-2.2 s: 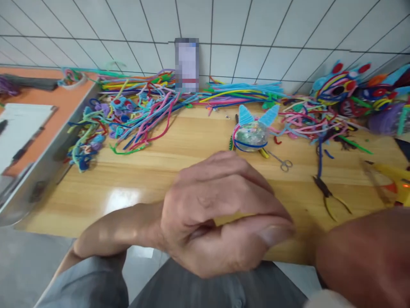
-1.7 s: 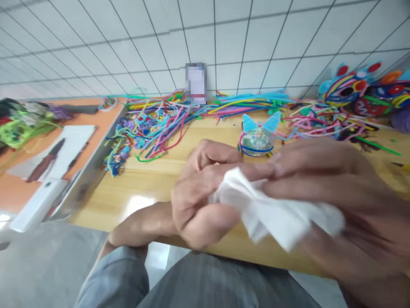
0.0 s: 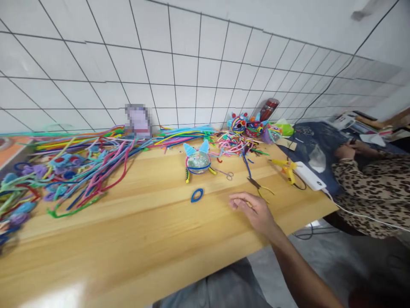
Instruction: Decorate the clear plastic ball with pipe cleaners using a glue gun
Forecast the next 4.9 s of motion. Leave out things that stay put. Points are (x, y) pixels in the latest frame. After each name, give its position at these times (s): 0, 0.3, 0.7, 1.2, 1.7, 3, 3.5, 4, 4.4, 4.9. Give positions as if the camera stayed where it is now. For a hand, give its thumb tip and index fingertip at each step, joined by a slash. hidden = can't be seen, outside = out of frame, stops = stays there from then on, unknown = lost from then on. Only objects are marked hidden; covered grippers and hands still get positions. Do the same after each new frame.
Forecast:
flat white tissue sheet: hidden hidden hidden hidden hidden hidden (304, 99) (236, 130) (219, 131) (220, 134)
right hand: (237, 199)/(229, 199) (246, 206)/(241, 204) (241, 197)/(238, 189) (205, 172)/(207, 154) (207, 172)/(209, 154) (279, 113)/(280, 115) (306, 92)/(304, 91) (234, 114)/(235, 104) (222, 134)/(225, 123) (204, 172)/(207, 153)

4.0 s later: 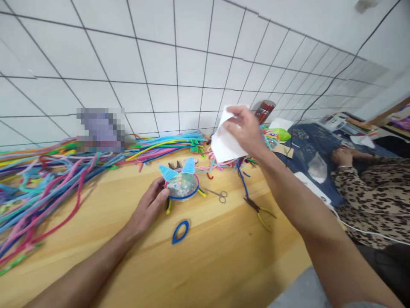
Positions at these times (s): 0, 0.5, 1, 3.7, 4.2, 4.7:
clear plastic ball with blue pipe-cleaner ears: (182, 186) (185, 183) (185, 181) (188, 179) stops
flat white tissue sheet: (227, 141) (209, 139) stops
left hand: (170, 187)/(172, 177) (172, 191)/(170, 173) (184, 202)/(175, 172) unknown
right hand: (224, 122)/(226, 109) (210, 144)/(214, 131) (188, 197)/(192, 170) unknown

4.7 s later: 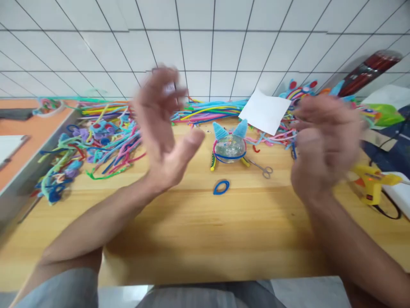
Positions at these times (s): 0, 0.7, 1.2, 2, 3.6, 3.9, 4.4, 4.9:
blue pipe-cleaner loop: (222, 187) (222, 187) (222, 187) (222, 187) (228, 151) (225, 151) (229, 149) (230, 149)
left hand: (210, 149)/(189, 100) (231, 165)/(224, 138) (232, 166)/(225, 138) (222, 155)/(217, 135) (233, 166)/(227, 140) (229, 166)/(228, 140) (218, 150)/(227, 137) (218, 148)/(227, 141)
right hand: (285, 139)/(294, 115) (236, 163)/(243, 142) (235, 163)/(243, 141) (225, 188)/(224, 183) (235, 146)/(233, 147) (231, 147)/(228, 148) (234, 145)/(233, 147) (234, 147)/(230, 144)

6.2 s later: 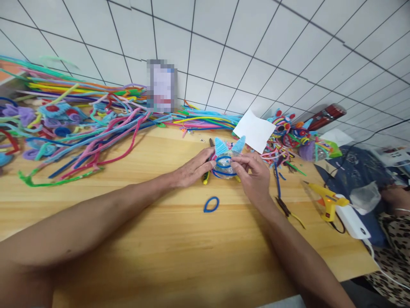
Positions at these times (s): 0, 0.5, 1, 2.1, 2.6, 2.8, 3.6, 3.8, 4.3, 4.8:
yellow glue gun: (328, 199) (328, 199) (328, 199) (328, 197) (286, 192) (260, 195) (249, 197) (247, 196) (245, 196) (243, 198)
blue pipe-cleaner loop: (224, 162) (224, 161) (233, 173) (238, 194) stops
left hand: (217, 163)/(225, 153) (218, 163)/(225, 152) (223, 185)/(222, 150) unknown
right hand: (234, 161)/(231, 160) (234, 161)/(232, 159) (242, 172)/(242, 177) (316, 196)/(323, 205) (273, 198)/(272, 189) (255, 200)/(250, 190) (251, 200)/(244, 193) (249, 200)/(243, 193) (247, 200)/(241, 193) (246, 204)/(239, 191)

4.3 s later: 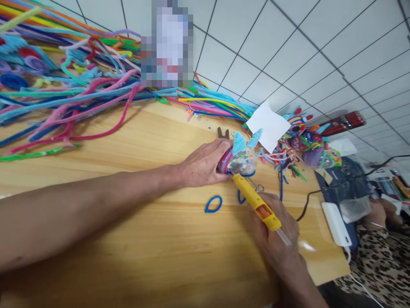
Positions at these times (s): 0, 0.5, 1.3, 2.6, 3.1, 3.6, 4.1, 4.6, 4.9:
yellow glue gun: (256, 203) (254, 204) (270, 205) (273, 205) (272, 206) (271, 206) (272, 207) (272, 206) (276, 209)
left hand: (233, 176)/(235, 153) (235, 176)/(235, 152) (236, 183)/(244, 141) (236, 185)/(248, 147) stops
right hand: (257, 206)/(253, 198) (255, 210)/(251, 195) (272, 198)/(274, 182) (266, 201)/(265, 181) (265, 201)/(265, 183) (267, 198)/(266, 182) (267, 198)/(266, 184) (265, 199)/(266, 182) (266, 201)/(269, 183)

